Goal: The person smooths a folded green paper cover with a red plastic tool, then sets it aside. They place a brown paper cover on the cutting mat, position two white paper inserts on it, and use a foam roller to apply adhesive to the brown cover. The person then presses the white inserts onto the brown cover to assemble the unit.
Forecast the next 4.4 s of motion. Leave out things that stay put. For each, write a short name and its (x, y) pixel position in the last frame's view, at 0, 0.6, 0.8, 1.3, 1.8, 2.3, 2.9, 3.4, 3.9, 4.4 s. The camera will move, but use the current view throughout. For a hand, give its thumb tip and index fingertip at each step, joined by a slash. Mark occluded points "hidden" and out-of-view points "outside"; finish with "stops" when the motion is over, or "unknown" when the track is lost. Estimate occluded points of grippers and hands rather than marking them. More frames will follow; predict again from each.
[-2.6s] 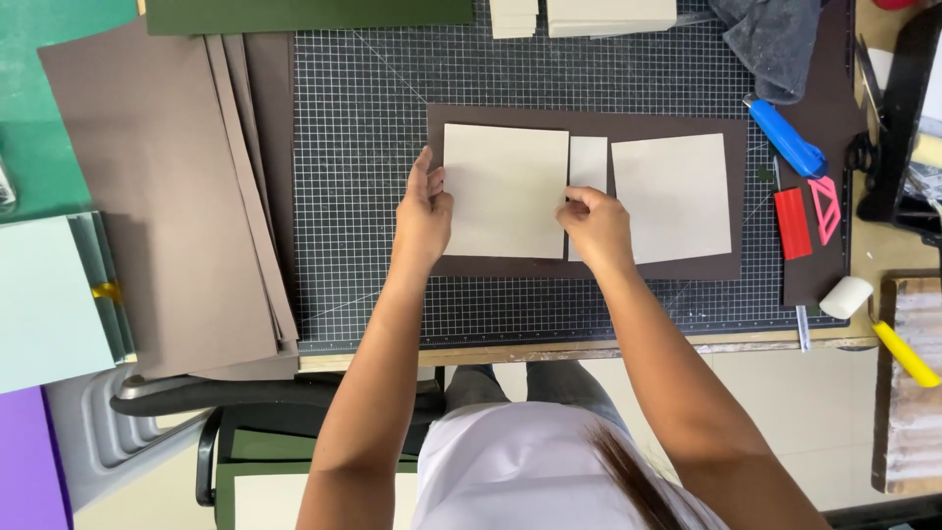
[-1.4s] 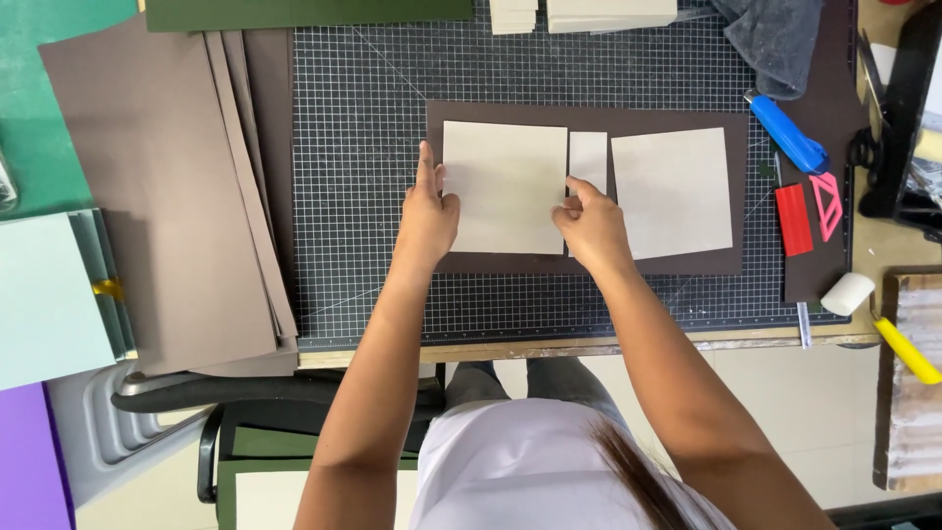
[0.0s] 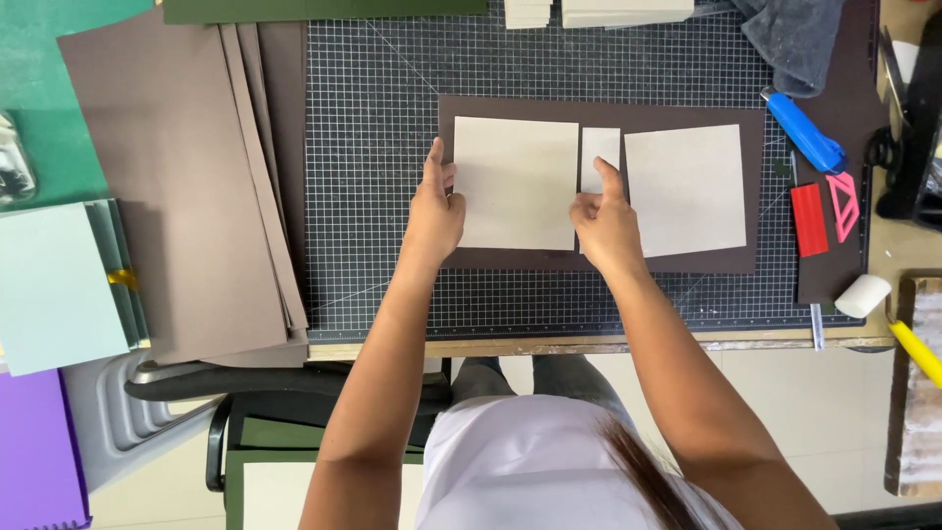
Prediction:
left hand: (448, 202)/(434, 145) (450, 202)/(439, 150) (450, 200)/(442, 152) (449, 202)/(443, 157) (453, 204)/(446, 165) (444, 247)/(433, 194) (446, 259)/(431, 215) (443, 258)/(432, 219) (446, 250)/(447, 207) (580, 140)/(606, 109)
right hand: (576, 212)/(596, 164) (581, 212)/(597, 166) (580, 212)/(595, 166) (582, 214)/(593, 168) (581, 215)/(590, 172) (486, 142)/(474, 126) (468, 119)/(465, 123) (468, 119)/(463, 124) (572, 107)/(560, 96) (591, 265)/(630, 243)

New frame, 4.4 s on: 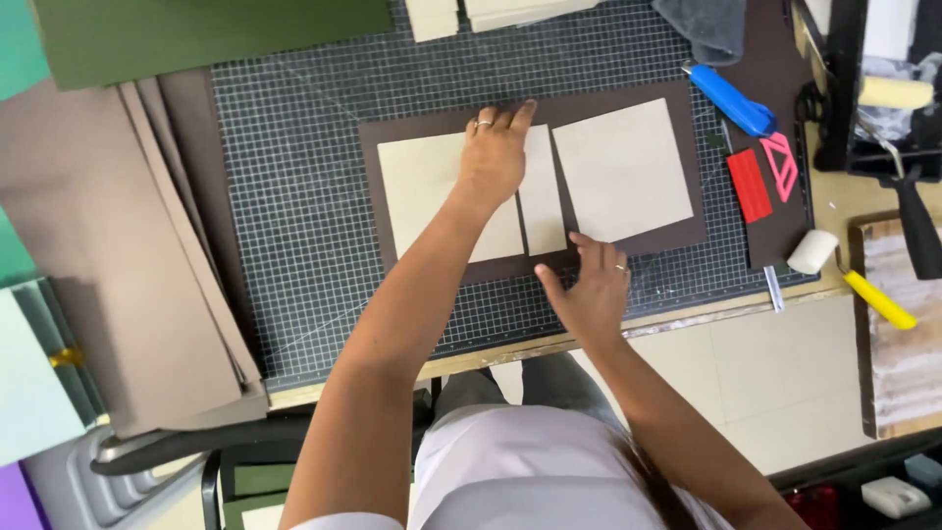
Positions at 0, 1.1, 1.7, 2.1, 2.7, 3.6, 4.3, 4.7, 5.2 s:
narrow white spine strip: (540, 190) (543, 192) (570, 194) (560, 197) (542, 187) (530, 187) stops
left hand: (510, 141)/(530, 106) (540, 128)/(524, 80) (595, 144)/(549, 49) (574, 142)/(537, 50) (494, 173)/(497, 152) (494, 179)/(505, 156) (493, 180)/(505, 155) (503, 184)/(505, 155) (510, 188)/(504, 154)
right hand: (537, 267)/(572, 239) (541, 269)/(569, 236) (588, 244)/(587, 223) (566, 247)/(562, 220) (526, 231)/(549, 203) (519, 227)/(537, 199) stops

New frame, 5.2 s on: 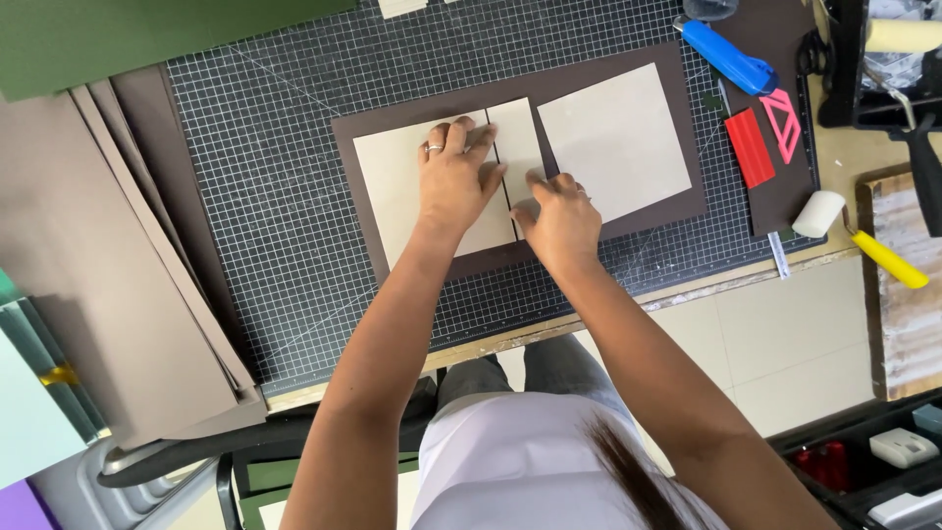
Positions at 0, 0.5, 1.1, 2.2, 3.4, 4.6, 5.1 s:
square white board insert: (614, 146) (614, 146) (614, 146) (614, 146) (614, 146) (611, 153) (653, 145)
left hand: (499, 170)/(491, 134) (501, 171)/(491, 133) (498, 142)/(496, 105) (501, 145)/(497, 107) (504, 147)/(498, 109) (582, 202)/(549, 163) (585, 205)/(562, 155)
right hand: (517, 213)/(530, 179) (517, 214)/(528, 181) (515, 222)/(532, 181) (545, 234)/(540, 231) (543, 231)/(542, 235) (689, 155)/(678, 143) (749, 124)/(744, 122)

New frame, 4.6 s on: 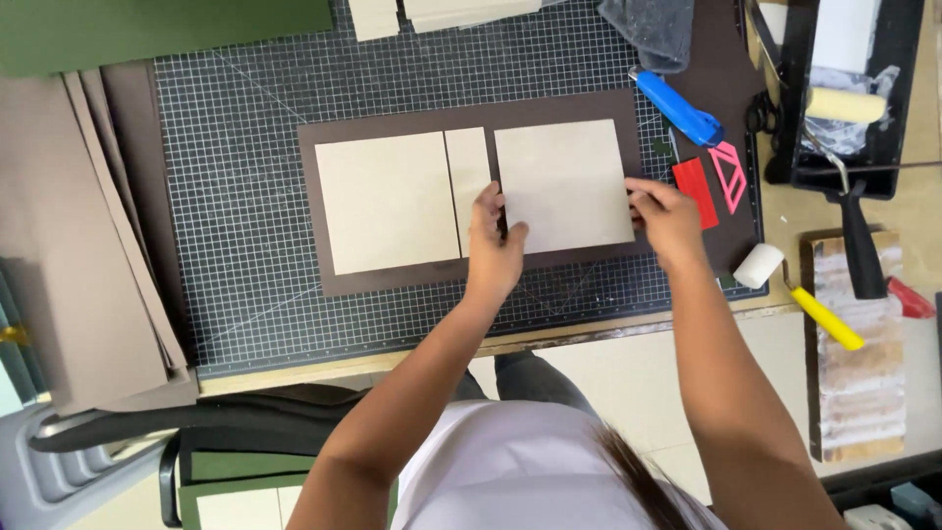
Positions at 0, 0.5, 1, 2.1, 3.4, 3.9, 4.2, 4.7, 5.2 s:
square white board insert: (564, 185) (593, 180) (559, 179) stops
left hand: (520, 226)/(494, 187) (509, 227)/(492, 178) (489, 215)/(478, 169) (505, 219)/(489, 174) (498, 223)/(489, 175) (493, 222)/(486, 172) (496, 223)/(490, 170) (489, 216)/(498, 175) (493, 218)/(493, 191)
right hand: (634, 195)/(625, 183) (677, 170)/(673, 168) (618, 182)/(622, 166) (611, 186)/(614, 169) stops

